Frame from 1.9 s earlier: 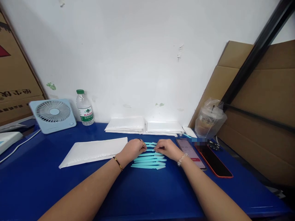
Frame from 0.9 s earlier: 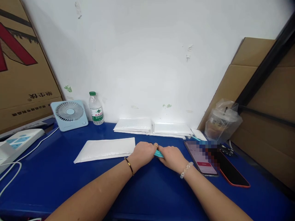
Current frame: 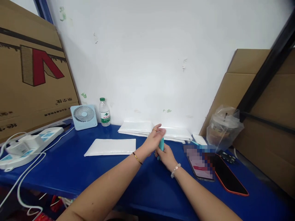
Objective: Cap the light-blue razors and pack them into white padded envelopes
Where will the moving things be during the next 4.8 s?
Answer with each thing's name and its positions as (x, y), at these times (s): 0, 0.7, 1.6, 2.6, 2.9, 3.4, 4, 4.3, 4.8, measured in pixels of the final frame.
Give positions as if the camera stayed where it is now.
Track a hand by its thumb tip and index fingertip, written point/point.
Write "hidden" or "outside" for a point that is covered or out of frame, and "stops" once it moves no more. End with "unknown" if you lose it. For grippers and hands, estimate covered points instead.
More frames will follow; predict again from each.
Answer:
bunch of light-blue razors: (162, 144) (170, 139) (149, 154) hidden hidden hidden hidden hidden hidden
white padded envelope: (111, 147) (115, 149) (120, 142) (127, 145) (129, 144) (126, 142) (123, 153) (136, 136) (134, 120)
left hand: (163, 131)/(162, 125) (118, 157)/(123, 143) (117, 135)/(121, 133) (129, 139)/(133, 133) (131, 138)/(137, 132) (128, 136)/(135, 130) (125, 140)/(132, 141) (127, 136)/(127, 135) (123, 125)/(120, 124)
right hand: (155, 146)/(157, 152) (164, 143)/(164, 144) (164, 159)/(159, 156) (149, 146)/(148, 143) (148, 143)/(146, 140) (138, 146)/(139, 141) (135, 163)/(134, 157) (159, 137)/(162, 145) (147, 121)/(149, 122)

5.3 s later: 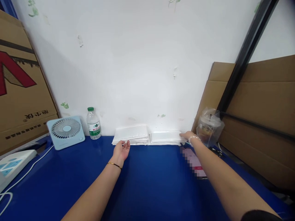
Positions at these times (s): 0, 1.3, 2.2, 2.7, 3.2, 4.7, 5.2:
white padded envelope: hidden (124, 191) (120, 181) (141, 142) (125, 139) (122, 170) (122, 170)
white padded envelope: hidden (124, 152) (130, 138) hidden hidden hidden hidden
bunch of light-blue razors: hidden hidden hidden (160, 169) (162, 162) (167, 169) (166, 171)
left hand: (125, 142)/(123, 141) (108, 173)/(122, 163) (105, 167)/(118, 158) (144, 138)/(142, 131) (128, 138)/(132, 131) (167, 172)/(162, 163) (158, 163)/(156, 163)
right hand: (182, 131)/(185, 133) (152, 161)/(148, 156) (151, 131)/(152, 129) (155, 153)/(151, 153) (162, 148)/(163, 156) (164, 154)/(165, 161) (168, 163)/(167, 161)

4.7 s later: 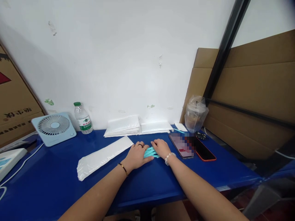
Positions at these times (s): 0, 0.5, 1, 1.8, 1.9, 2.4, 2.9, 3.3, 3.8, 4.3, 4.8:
left hand: (153, 156)/(150, 149) (146, 149)/(145, 150) (144, 143)/(144, 147) (147, 149)/(146, 148) (147, 149)/(145, 149) (146, 147)/(145, 144) (146, 146)/(147, 144) (147, 150)/(144, 152) (150, 155)/(147, 154) (148, 150)/(146, 153) (150, 154)/(147, 152)
right hand: (152, 141)/(154, 147) (155, 148)/(155, 147) (157, 140)/(157, 142) (156, 148)/(158, 148) (157, 149)/(158, 148) (161, 142)/(160, 141) (158, 144)/(157, 144) (159, 150)/(161, 149) (159, 150)/(160, 149) (158, 150)/(159, 150) (160, 153)/(160, 151)

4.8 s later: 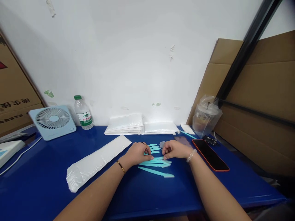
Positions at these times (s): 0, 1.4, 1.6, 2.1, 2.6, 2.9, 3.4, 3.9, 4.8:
clear plastic razor cap: hidden hidden hidden hidden hidden hidden (170, 175) (168, 161) (171, 162)
clear plastic razor cap: hidden hidden hidden hidden hidden (167, 169) (170, 163) (170, 161) (170, 157)
left hand: (153, 158)/(150, 155) (153, 166)/(150, 163) (152, 165)/(148, 164) (154, 168)/(150, 167) (154, 168)/(149, 163) (156, 174)/(152, 172) (157, 179)/(152, 171) (152, 163)/(148, 164) (143, 139)/(143, 143)
right hand: (164, 158)/(165, 156) (167, 162)/(166, 160) (169, 161)/(169, 160) (168, 164)/(168, 161) (170, 163)/(170, 160) (170, 171)/(170, 168) (173, 169)/(172, 165) (171, 162)/(171, 161) (165, 136)/(162, 139)

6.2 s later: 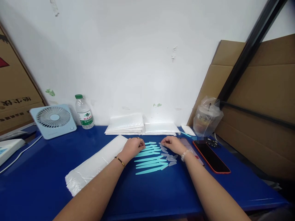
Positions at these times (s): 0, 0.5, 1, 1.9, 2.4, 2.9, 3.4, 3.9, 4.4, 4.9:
left hand: (144, 146)/(144, 147) (145, 146)/(144, 147) (145, 146)/(145, 147) (146, 148)/(144, 149) (146, 152)/(144, 152) (147, 151)/(145, 151) (148, 155)/(147, 156) (149, 160)/(148, 158) (149, 158)/(148, 158) (151, 161)/(149, 159)
right hand: (163, 144)/(162, 145) (162, 144)/(160, 145) (158, 145)/(157, 146) (161, 148)/(161, 148) (167, 152)/(166, 150) (164, 150)/(163, 150) (163, 152)/(162, 153) (172, 160)/(170, 158) (162, 155)/(162, 155) (175, 159)/(173, 155)

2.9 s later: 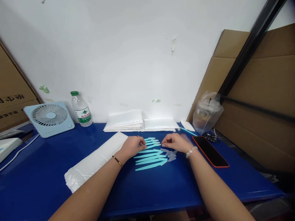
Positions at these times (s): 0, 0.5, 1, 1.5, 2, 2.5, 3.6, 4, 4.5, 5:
clear plastic razor cap: (173, 158) (173, 158) (173, 158) (173, 158) (173, 158) (173, 158) (166, 153) (168, 152) (168, 156) (163, 151)
left hand: (147, 148)/(144, 147) (148, 152)/(146, 152) (149, 156)/(147, 154) (148, 154)/(147, 154) (150, 157)/(148, 155) (149, 155)/(147, 155) (150, 158)/(147, 158) stops
right hand: (163, 146)/(162, 146) (162, 148)/(161, 149) (171, 156)/(170, 154) (161, 151)/(161, 151) (175, 154)/(173, 151) (165, 155)/(164, 153) (169, 156)/(168, 155) (172, 153)/(171, 154) (171, 159)/(169, 155) (163, 154)/(163, 154)

